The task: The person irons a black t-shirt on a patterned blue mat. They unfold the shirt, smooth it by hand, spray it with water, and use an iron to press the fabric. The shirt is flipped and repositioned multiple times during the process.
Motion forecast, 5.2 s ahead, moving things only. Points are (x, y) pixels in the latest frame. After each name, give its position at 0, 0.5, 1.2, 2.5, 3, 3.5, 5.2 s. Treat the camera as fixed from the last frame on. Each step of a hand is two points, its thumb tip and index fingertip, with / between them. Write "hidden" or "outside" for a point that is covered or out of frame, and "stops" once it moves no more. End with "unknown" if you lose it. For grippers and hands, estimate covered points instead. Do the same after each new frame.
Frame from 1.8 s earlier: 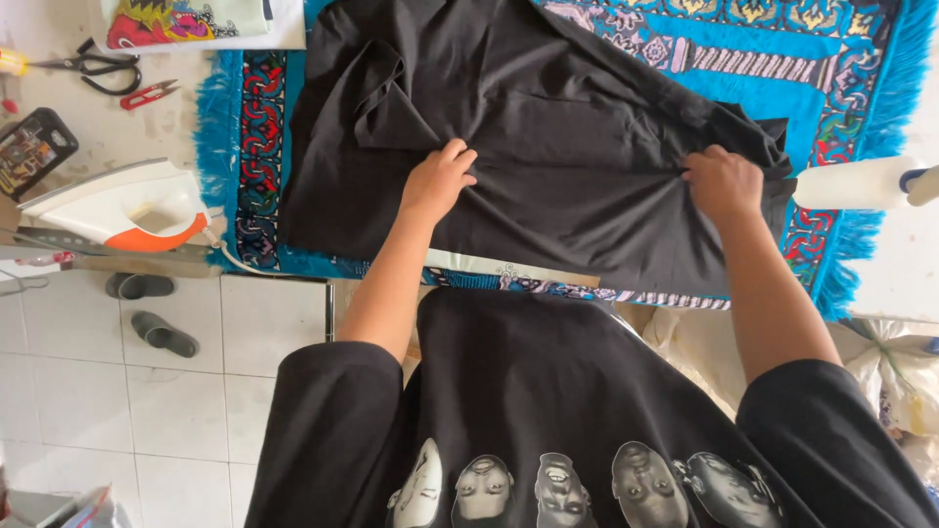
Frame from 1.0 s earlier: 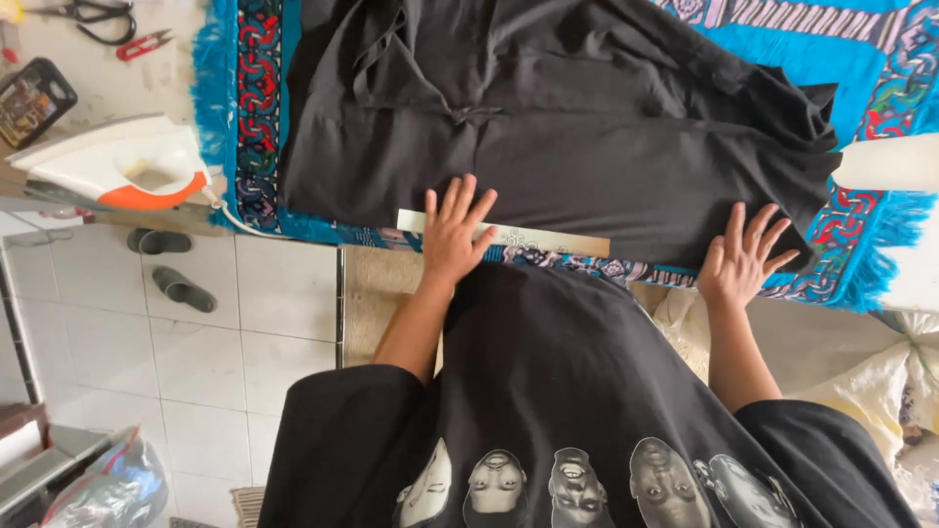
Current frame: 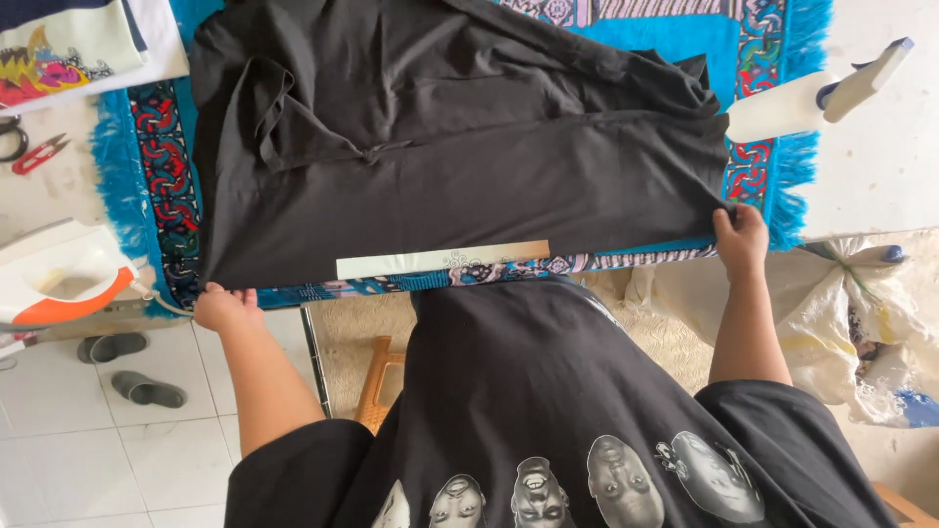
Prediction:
black t-shirt: (448, 147) (450, 136) (440, 132) (460, 127) (453, 124) (450, 133) (407, 45)
left hand: (207, 282)/(214, 289) (198, 264)/(177, 275) (404, 210)/(388, 185) (291, 262)/(267, 279) (248, 264)/(254, 279) (213, 268)/(230, 244) (88, 169)/(37, 149)
right hand: (719, 208)/(734, 205) (728, 205)/(746, 190) (669, 100)/(679, 67) (729, 203)/(736, 202) (729, 189)/(739, 197) (716, 210)/(735, 210) (797, 121)/(796, 119)

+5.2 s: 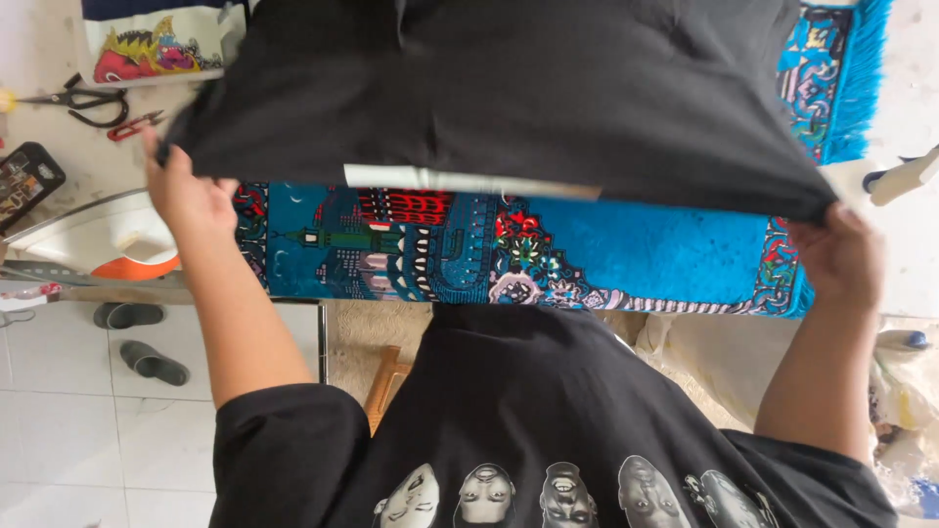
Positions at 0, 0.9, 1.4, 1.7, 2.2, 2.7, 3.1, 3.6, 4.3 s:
black t-shirt: (491, 81) (520, 143) (522, 131) (513, 140) (523, 137) (524, 140) (517, 135) (506, 139) (523, 139)
left hand: (182, 147)/(142, 123) (468, 238)/(462, 207) (497, 274)/(498, 243) (498, 280)/(500, 248) (475, 257)/(465, 222) (443, 255)/(403, 232) (439, 282)/(430, 252) (401, 263)/(380, 232) (329, 251)/(284, 241)
right hand: (837, 200)/(836, 198) (657, 234)/(681, 207) (591, 174)/(598, 155) (596, 157)/(605, 153) (624, 243)/(637, 212) (516, 189)/(515, 161) (460, 168)/(465, 159) (508, 205)/(507, 174) (693, 262)/(726, 244)

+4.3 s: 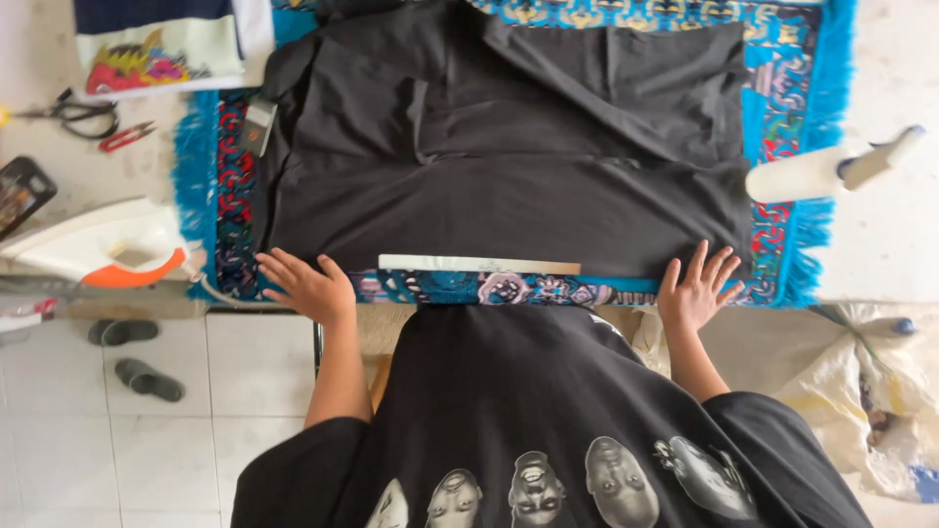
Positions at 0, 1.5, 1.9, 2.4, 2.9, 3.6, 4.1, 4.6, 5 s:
black t-shirt: (506, 147) (497, 161) (501, 155) (512, 140) (519, 127) (516, 143) stops
left hand: (322, 260)/(278, 251) (498, 154)/(487, 140) (499, 152)/(488, 140) (469, 109)/(454, 78) (462, 139)/(447, 103) (351, 261)/(321, 246) (279, 273)/(257, 267) (160, 274)/(130, 286) (211, 277)/(170, 281)
right hand: (676, 261)/(706, 242) (717, 61)/(714, 60) (755, 26)/(763, 14) (698, 49)/(723, 17) (675, 128)/(705, 91) (669, 238)/(699, 214) (611, 295)/(638, 270) (567, 275)/(599, 252) (746, 225)/(824, 241)

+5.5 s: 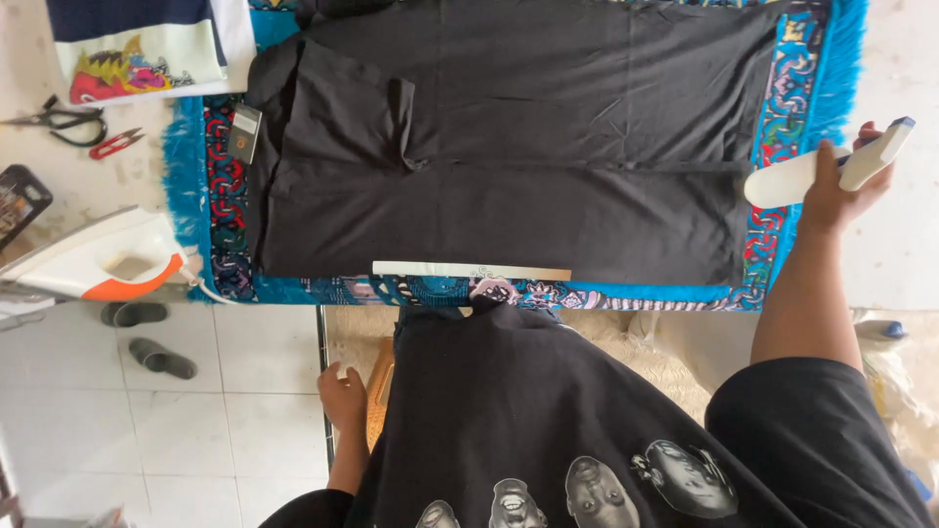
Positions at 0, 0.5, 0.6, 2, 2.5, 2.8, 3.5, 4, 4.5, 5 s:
white spray bottle: (814, 176) (599, 334) (583, 340) (408, 344) (519, 363) (561, 361) (647, 315) (694, 310) (835, 257) (832, 252)
left hand: (347, 364)/(337, 358) (408, 296)/(393, 269) (391, 284)/(371, 255) (262, 294)/(259, 269) (278, 290)/(269, 266) (283, 290)/(273, 266) (414, 277)/(386, 255) (468, 285)/(457, 257) (391, 301)/(375, 286) (157, 300)/(115, 335)
right hand: (825, 145)/(874, 131) (577, 327)/(586, 308) (557, 335)/(570, 319) (404, 350)/(411, 328) (513, 341)/(531, 336) (556, 335)/(577, 331) (627, 303)/(653, 285) (678, 283)/(705, 274) (862, 234)/(893, 241) (800, 269)/(863, 322)

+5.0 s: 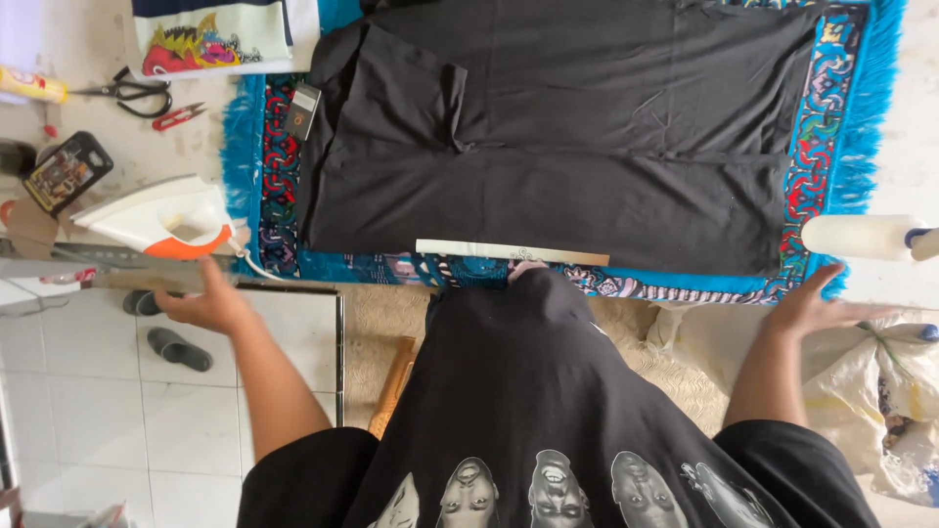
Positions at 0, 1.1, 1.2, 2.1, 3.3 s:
white and orange iron: (164, 219) (590, 197) (613, 220) (631, 274) (629, 226)
left hand: (203, 259)/(159, 291) (592, 223)/(575, 242) (604, 236)/(593, 264) (487, 270)/(496, 237) (492, 282)/(494, 249)
right hand: (841, 256)/(906, 311) (564, 267)/(585, 250) (597, 280)/(624, 269) (646, 296)/(662, 284) (654, 235)/(654, 214)

